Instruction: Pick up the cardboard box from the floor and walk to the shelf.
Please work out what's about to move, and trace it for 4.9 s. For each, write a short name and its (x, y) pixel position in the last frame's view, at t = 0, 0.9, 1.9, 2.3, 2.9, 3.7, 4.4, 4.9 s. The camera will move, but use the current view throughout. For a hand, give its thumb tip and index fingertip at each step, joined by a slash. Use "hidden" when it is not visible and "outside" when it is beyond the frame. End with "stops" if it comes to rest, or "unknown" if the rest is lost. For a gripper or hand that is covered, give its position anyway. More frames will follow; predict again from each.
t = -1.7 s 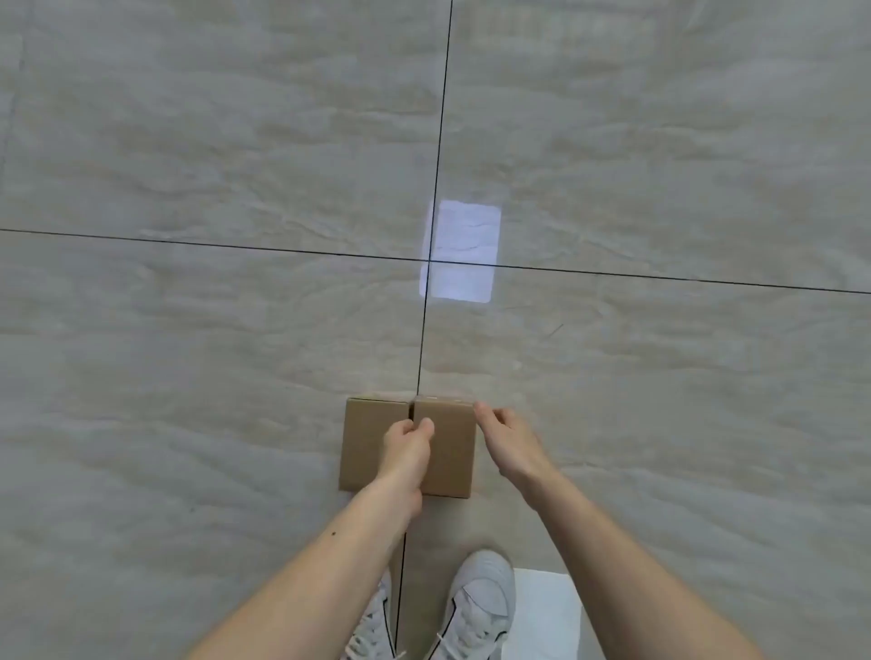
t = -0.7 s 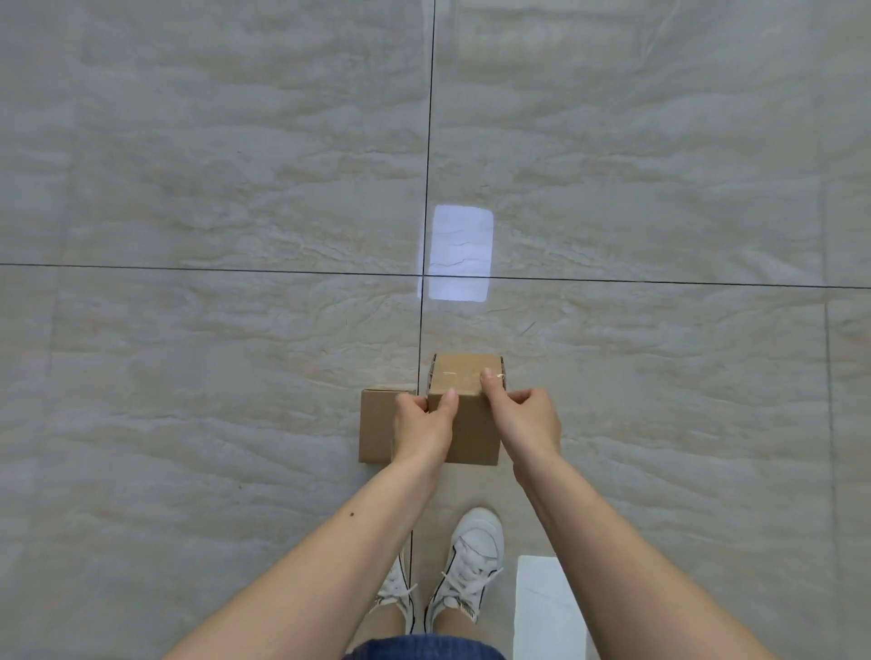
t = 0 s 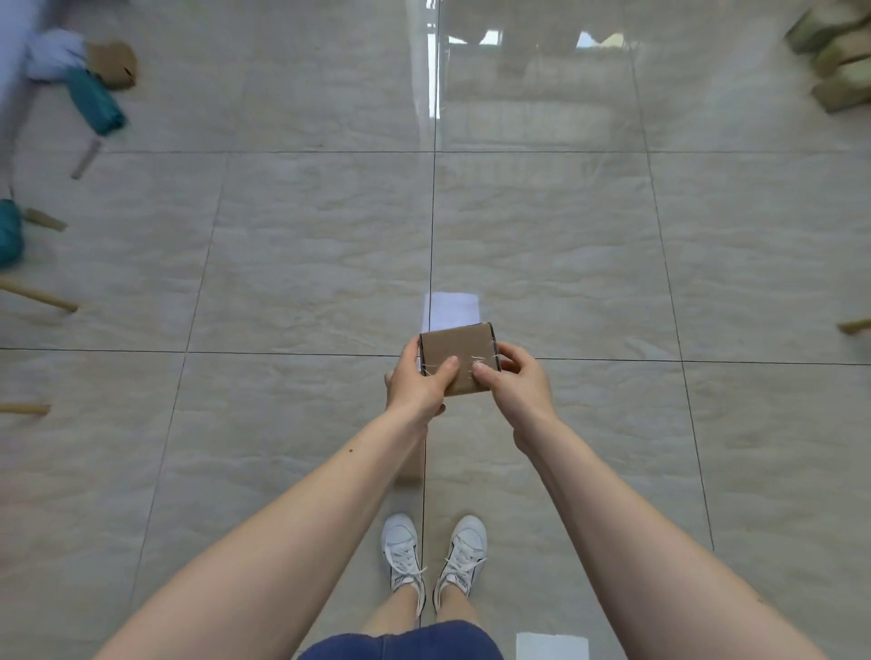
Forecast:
small cardboard box with white label: (459, 358) (487, 332) (515, 321) (537, 339) (566, 315) (626, 176) outside outside
left hand: (461, 358)/(441, 336) (491, 323)/(415, 272) (492, 293)/(400, 255) (500, 309)/(457, 267) (539, 291)/(478, 242) (611, 156)/(549, 130) outside outside
right hand: (471, 369)/(480, 347) (522, 332)/(546, 320) (575, 304)/(568, 309) (624, 298)/(605, 302) (625, 274)/(587, 285) (662, 174)/(640, 187) outside outside

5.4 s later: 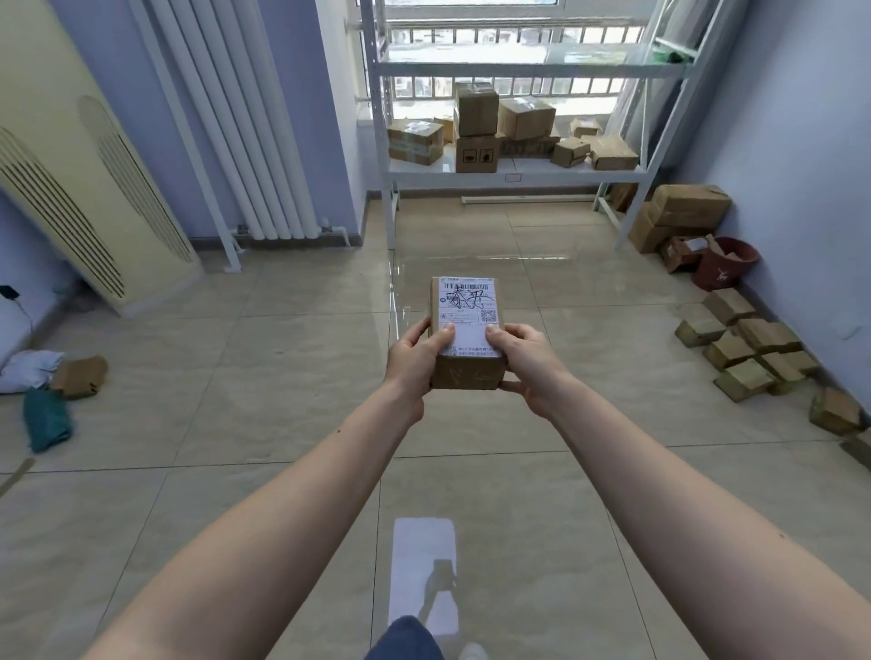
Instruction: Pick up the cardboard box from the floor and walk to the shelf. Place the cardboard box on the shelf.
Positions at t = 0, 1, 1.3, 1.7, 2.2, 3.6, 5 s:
small cardboard box with white label: (467, 332) (433, 177) (432, 142) (426, 113) (428, 88) (429, 53) (427, 53)
left hand: (453, 328)/(442, 315) (423, 155)/(413, 151) (425, 120)/(415, 117) (419, 90)/(413, 88) (420, 68)/(416, 67) (423, 37)/(422, 39) (422, 48)/(420, 40)
right hand: (484, 327)/(488, 330) (438, 154)/(444, 164) (437, 119)/(443, 129) (430, 91)/(435, 101) (430, 67)/(434, 76) (431, 34)/(435, 41) (429, 44)/(433, 37)

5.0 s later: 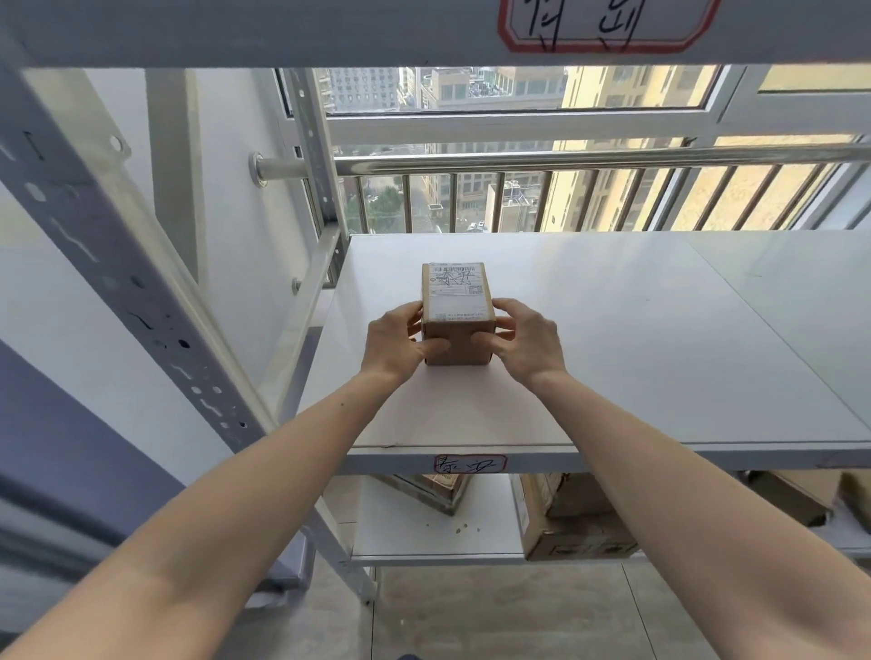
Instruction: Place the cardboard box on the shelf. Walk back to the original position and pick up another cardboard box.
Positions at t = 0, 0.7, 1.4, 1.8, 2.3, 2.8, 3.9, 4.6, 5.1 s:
small cardboard box with white label: (456, 313) (455, 290) (452, 290) (452, 290) (452, 290) hidden hidden hidden hidden
left hand: (447, 349)/(437, 308) (443, 322)/(433, 289) (385, 309)/(383, 313) (319, 363)/(326, 366) outside unknown
right hand: (472, 339)/(483, 303) (471, 311)/(476, 282) (459, 312)/(474, 297) (392, 348)/(389, 339) (224, 655)/(219, 655) unknown

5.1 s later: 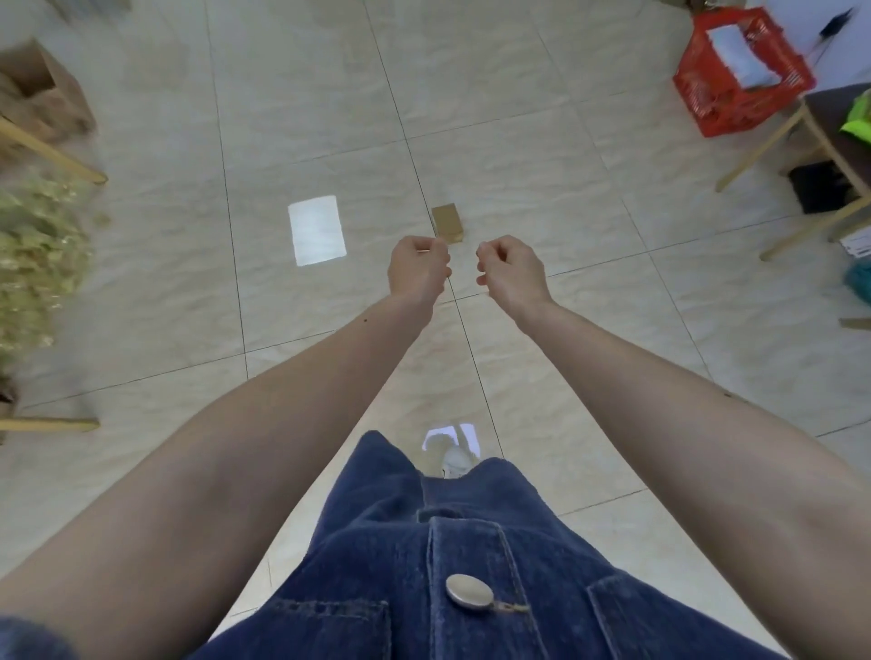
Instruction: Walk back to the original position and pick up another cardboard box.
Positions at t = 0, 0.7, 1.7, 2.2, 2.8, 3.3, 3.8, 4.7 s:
small cardboard box with white label: (448, 222) (448, 222) (448, 222) (448, 222) (448, 222) (448, 222) (448, 222) (441, 191)
left hand: (436, 243)/(437, 245) (379, 64)/(384, 75) outside outside (507, 21)/(505, 16) (470, 138)/(471, 136) (447, 212)/(464, 225) (444, 190)/(457, 204)
right hand: (483, 245)/(478, 265) (411, 83)/(409, 107) outside/(427, 2) outside/(478, 21) (483, 37)/(475, 53) (442, 149)/(440, 149) (440, 217)/(426, 230) (437, 192)/(436, 199)

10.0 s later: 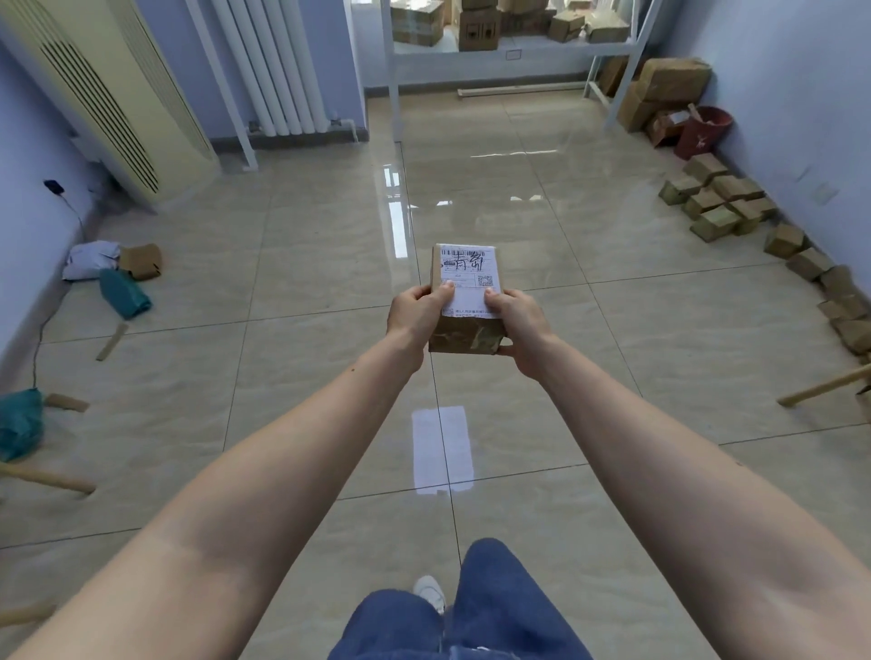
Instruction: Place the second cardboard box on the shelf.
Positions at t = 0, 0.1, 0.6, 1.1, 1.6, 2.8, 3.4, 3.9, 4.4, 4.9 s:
small cardboard box with white label: (467, 298) (462, 276) (459, 166) (439, 77) (446, 28) outside outside outside outside outside
left hand: (450, 285)/(452, 289) (445, 263)/(447, 267) (446, 153)/(447, 161) (429, 68)/(429, 75) (436, 18)/(436, 29) outside outside outside outside outside
right hand: (484, 295)/(477, 295) (479, 272)/(471, 273) (472, 160)/(467, 166) (451, 71)/(446, 73) (455, 21)/(451, 27) outside outside outside outside outside

